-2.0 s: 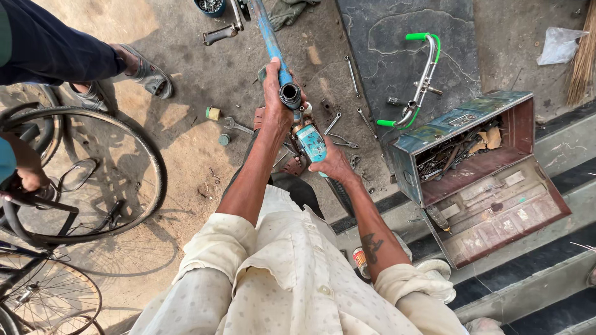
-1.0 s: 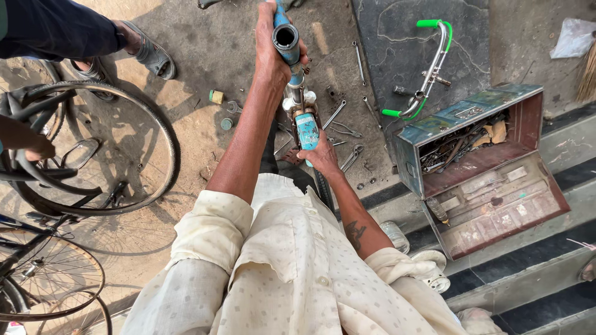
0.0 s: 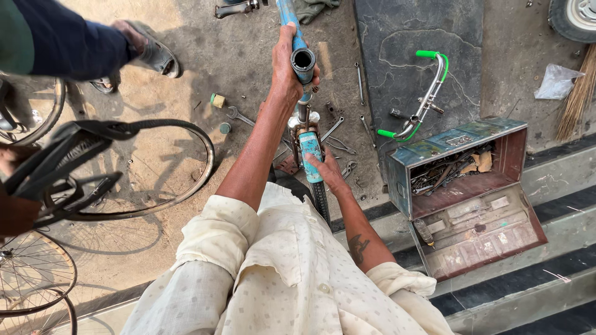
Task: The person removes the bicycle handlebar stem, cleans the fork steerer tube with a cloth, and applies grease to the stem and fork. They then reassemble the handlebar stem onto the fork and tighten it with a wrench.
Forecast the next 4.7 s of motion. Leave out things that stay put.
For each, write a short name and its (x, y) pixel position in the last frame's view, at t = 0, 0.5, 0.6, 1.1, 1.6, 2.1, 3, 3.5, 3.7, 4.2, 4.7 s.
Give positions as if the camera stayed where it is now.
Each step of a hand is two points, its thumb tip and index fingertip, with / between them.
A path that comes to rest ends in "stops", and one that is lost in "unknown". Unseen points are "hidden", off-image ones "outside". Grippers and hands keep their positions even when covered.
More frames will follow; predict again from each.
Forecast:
blue bicycle frame: (291, 23) (290, 20) (290, 19) (290, 20) (290, 31) (282, 30) (281, 26) (280, 26) (281, 27) (280, 35) (281, 44)
black headset ring: (303, 60) (303, 60) (303, 61) (304, 60) (360, 67) (401, 86) (419, 84) (411, 94) (404, 100) (385, 107) (375, 105)
left hand: (291, 26)/(308, 42) (288, 21)/(302, 42) (289, 19)/(300, 39) (289, 20)/(303, 38) (281, 22)/(299, 43) (273, 25)/(293, 42) (271, 28)/(292, 43) stops
right hand: (299, 149)/(318, 138) (311, 83)/(313, 55) (306, 77)/(303, 51) (307, 75)/(307, 65) (370, 88)/(363, 75) (391, 103)/(427, 65) (409, 103)/(453, 71) (404, 106)/(444, 77) (396, 106)/(422, 81) (451, 112)/(406, 82) (387, 111)/(386, 91)

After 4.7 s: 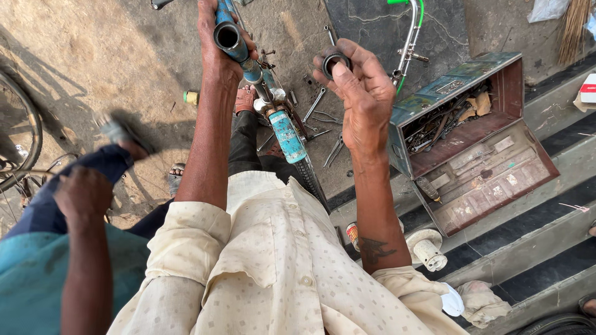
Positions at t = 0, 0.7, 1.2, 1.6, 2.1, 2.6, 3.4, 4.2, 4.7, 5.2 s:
blue bicycle frame: (226, 20) (225, 29) (227, 17) outside outside outside outside outside outside outside
front wheel with red fork and teal mudguard: (288, 137) (286, 136) (284, 133) (286, 129) (300, 131) (302, 122) (302, 120) (311, 110) (303, 117) (308, 121)
left hand: (206, 4)/(236, 17) outside/(231, 16) outside/(236, 16) outside/(233, 4) outside outside outside outside unknown
right hand: (344, 69)/(341, 47) (286, 126)/(301, 117) (273, 147)/(280, 118) (276, 144)/(279, 117) (291, 148)/(294, 127) (291, 135)/(297, 116) (292, 134)/(297, 115) (305, 126)/(311, 110) (296, 129)/(300, 115) (301, 130)/(306, 117)

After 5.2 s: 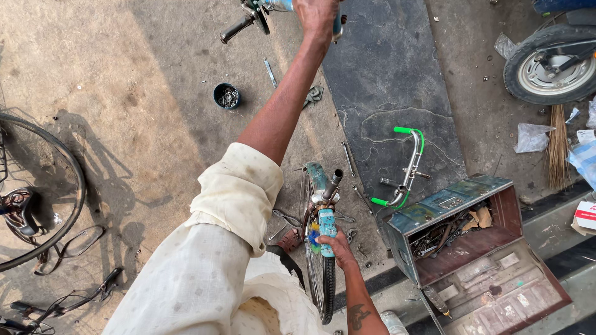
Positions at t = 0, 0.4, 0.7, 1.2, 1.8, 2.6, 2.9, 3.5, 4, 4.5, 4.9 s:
blue bicycle frame: (294, 41) (311, 60) (313, 92) (296, 117) (295, 138) (291, 149) (291, 145) (292, 145) (292, 145) (292, 145) hidden
front wheel with red fork and teal mudguard: (322, 228) (325, 237) (331, 246) (336, 248) (343, 253) (346, 256) (346, 253) (341, 253) (339, 262) (336, 272) (334, 286)
right hand: (315, 238)/(321, 223) (322, 250)/(327, 233) (339, 269)/(344, 254) (348, 276)/(352, 262) (368, 288)/(368, 275) (378, 304)/(378, 289) (378, 297)/(378, 284) (368, 289)/(369, 272) (348, 296)/(352, 282) (340, 309)/(344, 289) (337, 316)/(341, 297)

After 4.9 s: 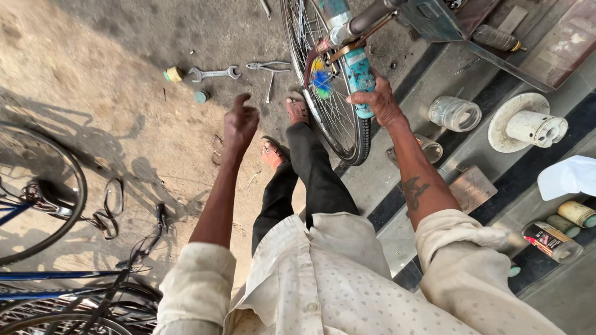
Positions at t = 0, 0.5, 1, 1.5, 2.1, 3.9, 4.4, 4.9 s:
front wheel with red fork and teal mudguard: (333, 67) (339, 69) (341, 85) (284, 120) (200, 178) (229, 164) (230, 162) (233, 160)
silver bearing race ring: hidden hidden hidden (368, 111) (254, 130) (296, 128) (293, 129) (304, 124)
left hand: (253, 108)/(250, 91) (341, 60)/(339, 26) (340, 37)/(351, 55) (302, 81)/(298, 71) (211, 133)/(203, 128) unknown
right hand: (353, 97)/(352, 78) (365, 111)/(366, 88) (359, 141)/(364, 112) (350, 176)/(334, 143) (256, 163)/(253, 158) (298, 135)/(294, 125) (297, 137)/(292, 127) (308, 132)/(303, 124)

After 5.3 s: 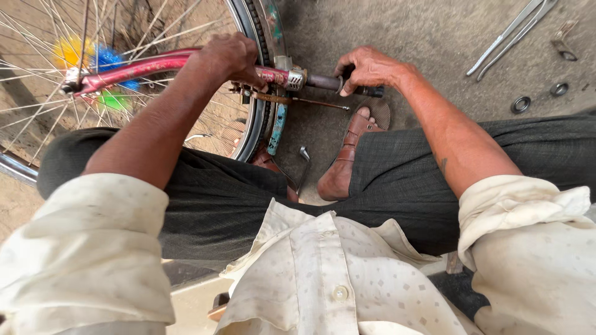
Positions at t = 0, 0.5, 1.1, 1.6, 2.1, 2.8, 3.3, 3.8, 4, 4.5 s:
front wheel with red fork and teal mudguard: (140, 74) (94, 48) (77, 42) (73, 44) (77, 43) (90, 38) (80, 42) (94, 44) (100, 43) (80, 42)
silver bearing race ring: (342, 83) outside outside outside outside hidden hidden hidden hidden hidden
left hand: (265, 91)/(244, 70) (213, 24)/(197, 3) (219, 23)/outside (226, 21)/outside (227, 18)/outside outside outside outside outside outside
right hand: (344, 96)/(337, 74) (345, 24)/outside (371, 20)/outside (377, 11)/outside outside unknown

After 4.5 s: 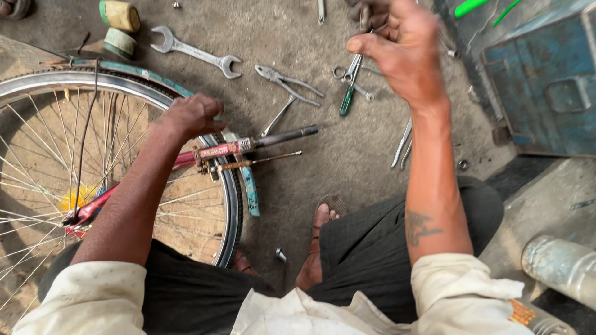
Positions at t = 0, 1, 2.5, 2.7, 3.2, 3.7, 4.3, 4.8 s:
front wheel with red fork and teal mudguard: (102, 195) (122, 189) (133, 203) (131, 200) (131, 196) (126, 199) (127, 196) (125, 202)
silver bearing race ring: (365, 17) (352, 150) (352, 150) (352, 150) (352, 150) (352, 150) hidden hidden
steel pliers: (285, 82) (285, 82) (274, 110) (265, 138) (250, 130) (240, 114) (270, 100) (261, 105)
left hand: (223, 127)/(212, 123) (175, 114)/(159, 112) (206, 135)/(197, 124) (209, 151)/(204, 140) (211, 165)/(207, 156) (218, 167)/(207, 157) (177, 113)/(170, 121) (122, 97)/(125, 119)
right hand: (350, 53)/(363, 15) (313, 119)/(315, 104) (299, 123)/(301, 118) (302, 153)/(298, 129) (294, 149)/(287, 140) (286, 136)/(280, 122) (302, 113)/(290, 83) (299, 121)/(291, 100)

